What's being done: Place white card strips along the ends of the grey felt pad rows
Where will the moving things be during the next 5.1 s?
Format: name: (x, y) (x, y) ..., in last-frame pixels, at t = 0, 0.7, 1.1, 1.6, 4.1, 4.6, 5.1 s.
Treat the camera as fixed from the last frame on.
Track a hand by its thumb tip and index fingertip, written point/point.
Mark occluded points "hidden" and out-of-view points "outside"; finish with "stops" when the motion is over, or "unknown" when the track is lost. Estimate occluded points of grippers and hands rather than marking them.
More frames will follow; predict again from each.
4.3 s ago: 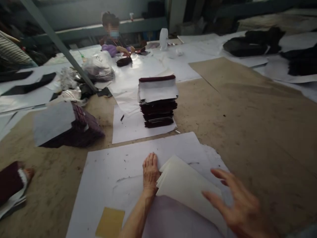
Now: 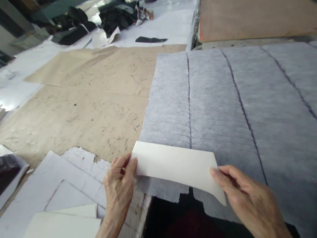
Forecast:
left hand: (135, 159)/(133, 156) (138, 156)/(138, 152) (139, 157)/(136, 154) stops

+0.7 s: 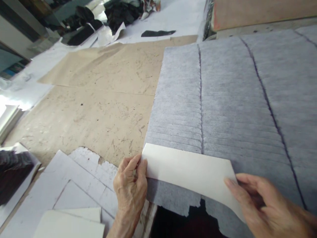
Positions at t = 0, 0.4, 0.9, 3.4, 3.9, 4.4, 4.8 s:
white card strip: (188, 172) (184, 172) (184, 172) (185, 172) (182, 170) stops

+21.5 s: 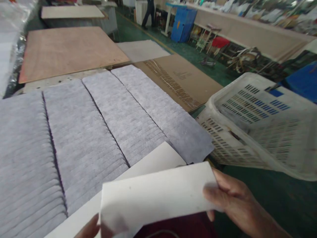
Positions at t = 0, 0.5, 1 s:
white card strip: (158, 195) (194, 151) (193, 141)
right hand: (204, 188)/(192, 182) (210, 134)/(211, 136) (206, 127)/(205, 126)

